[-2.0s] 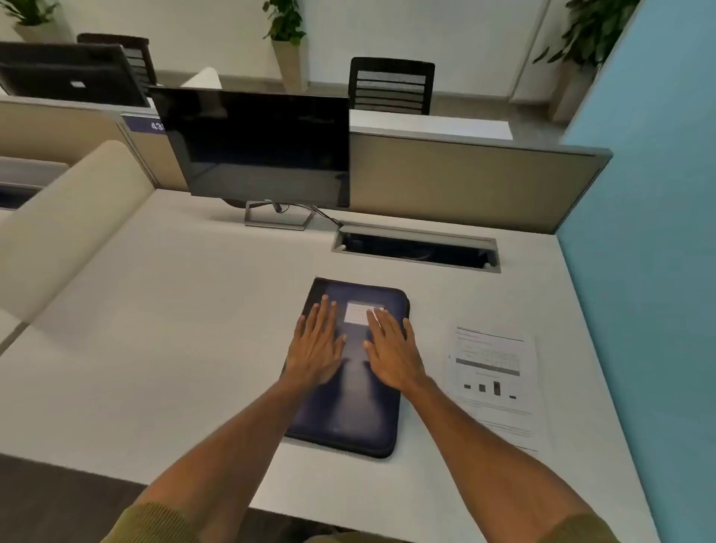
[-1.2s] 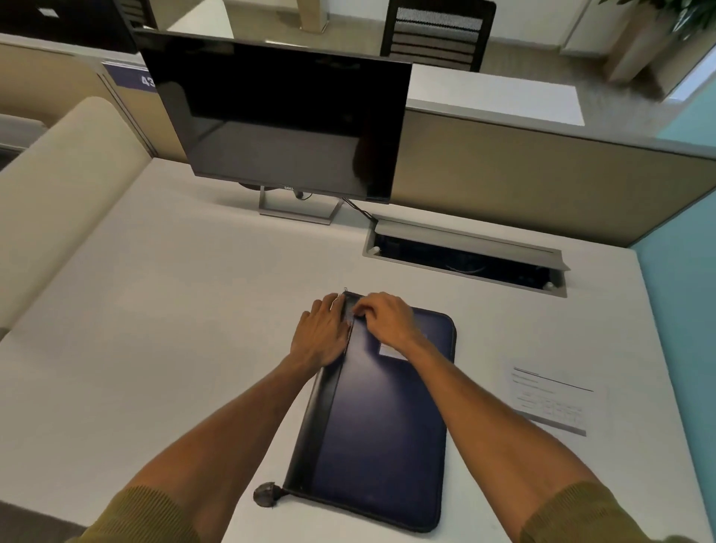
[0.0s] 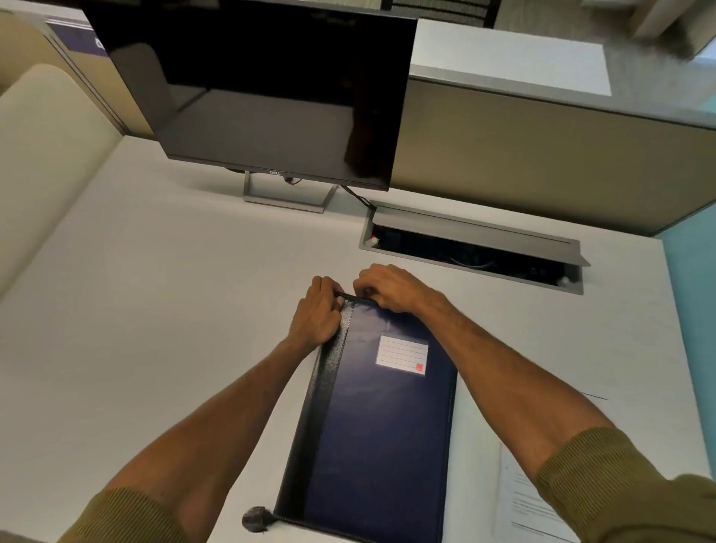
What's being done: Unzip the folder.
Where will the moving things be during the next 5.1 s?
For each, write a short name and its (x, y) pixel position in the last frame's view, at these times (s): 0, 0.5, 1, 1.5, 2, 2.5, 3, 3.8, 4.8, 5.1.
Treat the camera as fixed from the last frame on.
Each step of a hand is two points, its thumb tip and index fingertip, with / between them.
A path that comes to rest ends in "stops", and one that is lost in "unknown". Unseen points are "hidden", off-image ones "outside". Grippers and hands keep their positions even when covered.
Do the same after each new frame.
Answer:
left hand: (337, 299)/(337, 295) (332, 297)/(332, 294) (375, 303)/(379, 281) (435, 319)/(435, 308) (433, 314)/(429, 302) (444, 345)/(441, 314) (448, 528)/(456, 457) (365, 484)/(345, 425) (328, 487)/(291, 464) (296, 516)/(285, 496)
right hand: (373, 291)/(369, 299) (450, 307)/(442, 310) (465, 322)/(461, 323) (463, 325)/(460, 328) (457, 425)/(451, 422) (458, 492)/(451, 489) (461, 498)/(456, 492) outside outside outside

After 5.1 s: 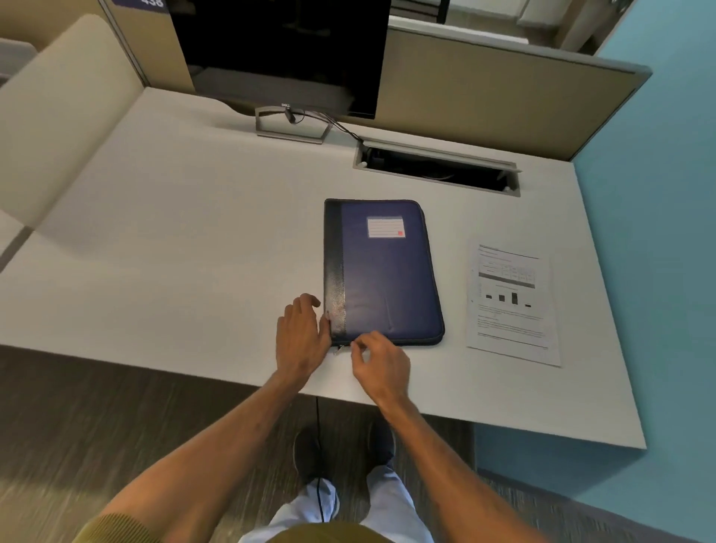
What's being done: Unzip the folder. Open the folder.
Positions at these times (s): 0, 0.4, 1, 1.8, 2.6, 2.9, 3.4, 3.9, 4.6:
navy blue zippered folder: (380, 271) (379, 270) (383, 272) (386, 271) (385, 271) (384, 271) (374, 264) (334, 266) (326, 265)
left hand: (326, 315)/(317, 307) (345, 359)/(332, 353) (340, 353)/(331, 352) (317, 340)/(305, 335) (364, 277)/(350, 263) (355, 267)/(344, 254) (373, 203)/(364, 195) (275, 179)/(272, 173) (245, 249)/(223, 225)
right hand: (353, 343)/(355, 341) (358, 345)/(347, 314) (362, 342)/(352, 321) (363, 334)/(361, 317) (435, 303)/(443, 286) (433, 283)/(447, 283) (412, 205)/(407, 235) (286, 249)/(296, 222) (291, 290)/(297, 256)

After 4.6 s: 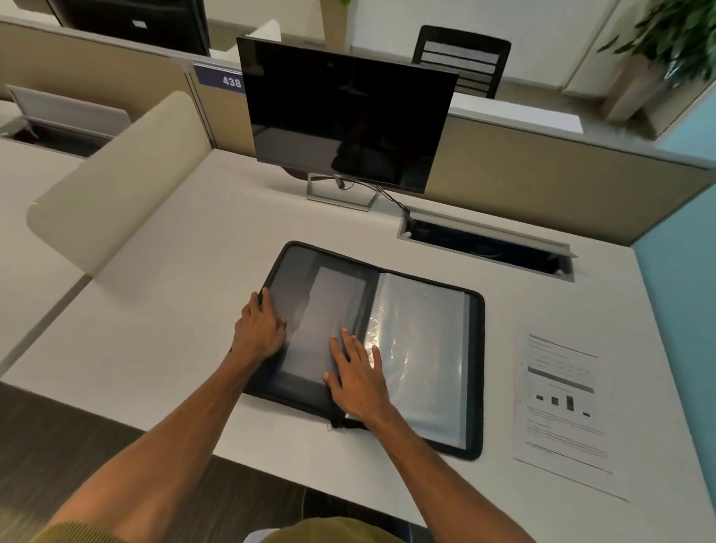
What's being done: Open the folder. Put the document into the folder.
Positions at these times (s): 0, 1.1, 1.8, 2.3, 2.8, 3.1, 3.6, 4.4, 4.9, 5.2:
printed paper document: (567, 406) (567, 406) (567, 410) (564, 404) (601, 339) (602, 346) (554, 349) (506, 321) (490, 318) (481, 313)
left hand: (283, 320)/(265, 293) (483, 356)/(479, 326) (542, 384)/(522, 368) (551, 376)/(534, 371) (586, 322)/(577, 314) (588, 338)/(578, 321) (535, 338)/(531, 333) (450, 375)/(444, 343) (443, 374)/(441, 349) (389, 326)/(388, 335)
right hand: (324, 371)/(335, 333) (541, 391)/(554, 368) (626, 418)/(637, 414) (622, 406)/(616, 402) (650, 353)/(652, 343) (648, 363)/(643, 352) (607, 358)/(598, 351) (547, 343)/(541, 342) (529, 340)/(524, 336) (515, 337)/(511, 332)

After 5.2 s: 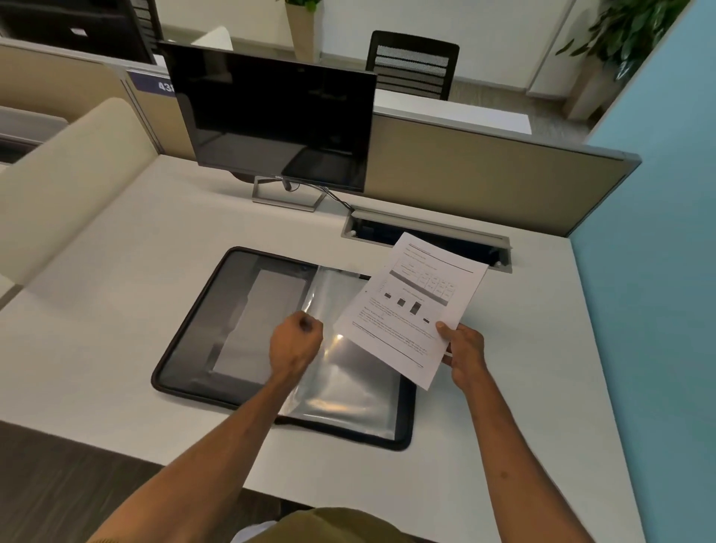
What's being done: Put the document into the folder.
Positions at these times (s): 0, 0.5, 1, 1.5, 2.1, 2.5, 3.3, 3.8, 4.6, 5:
printed paper document: (412, 306) (395, 298) (408, 289) (423, 263) (448, 245) (434, 200) (389, 197) (381, 221) (379, 223) (368, 243)
left hand: (314, 321)/(315, 330) (225, 333)/(223, 332) (300, 311)/(300, 288) (352, 293)/(356, 273) (359, 289)/(358, 277) (361, 286)/(362, 278) (365, 281)/(368, 276) (366, 271)/(366, 272) (337, 271)/(335, 266) (332, 267)/(331, 263)
right hand: (438, 326)/(437, 322) (419, 316)/(419, 313) (433, 306)/(431, 304) (452, 273)/(450, 277) (474, 263)/(471, 265) (450, 227)/(449, 225) (404, 227)/(402, 228) (403, 241)/(401, 243) (400, 240)/(400, 240) (393, 250)/(394, 251)

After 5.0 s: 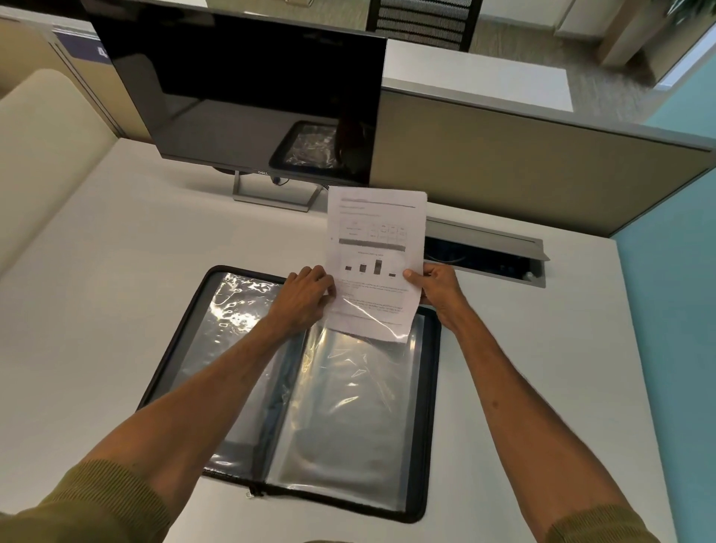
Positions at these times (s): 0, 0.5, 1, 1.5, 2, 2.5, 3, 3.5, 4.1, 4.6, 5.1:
printed paper document: (375, 263) (373, 294) (373, 305) (368, 325) (365, 333) (361, 351) (353, 386) (349, 404) (362, 390) stops
left hand: (331, 294)/(330, 287) (358, 309)/(358, 299) (362, 315)/(362, 303) (362, 309)/(361, 300) (362, 306)/(360, 299) (364, 308)/(360, 298) (362, 308)/(360, 299) (361, 310)/(362, 301) (299, 334)/(299, 295) (179, 383)/(157, 359) (155, 372)/(140, 343)
right hand: (406, 274)/(406, 271) (402, 301)/(403, 298) (410, 272)/(408, 272) (411, 297)/(411, 296) (409, 271)/(408, 277) (393, 280)/(387, 275) (383, 302)/(385, 312) (382, 324)/(378, 320) (348, 335)/(339, 315) (272, 386)/(271, 351) (269, 400)/(266, 363)

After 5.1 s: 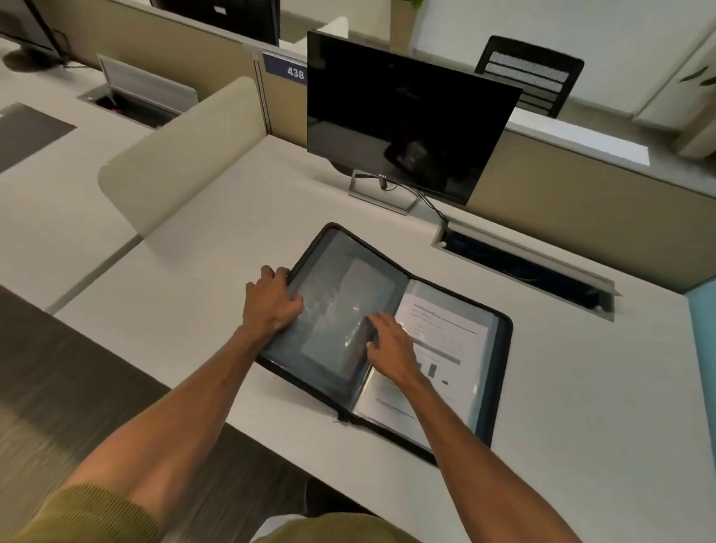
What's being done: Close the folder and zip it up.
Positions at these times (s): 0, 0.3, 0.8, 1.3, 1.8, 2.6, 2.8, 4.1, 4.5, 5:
navy blue zippered folder: (378, 345) (389, 352) (457, 388) (456, 377) (456, 380) (446, 380) (445, 380) (445, 382) (445, 381) (451, 385)
left hand: (298, 294)/(286, 273) (330, 267)/(320, 255) (477, 313)/(477, 303) (470, 406)/(474, 362) (437, 404)/(443, 368) (343, 426)/(361, 416) (347, 421)/(358, 418) (348, 428)/(350, 422) (347, 422)/(347, 416) (367, 441)/(395, 410)
right hand: (370, 343)/(370, 315) (389, 335)/(390, 309) (485, 317)/(480, 329) (517, 414)/(513, 406) (484, 413)/(492, 385) (350, 431)/(360, 437) (346, 431)/(356, 432) (351, 439)/(357, 443) (370, 437)/(369, 446) (372, 442)/(380, 433)

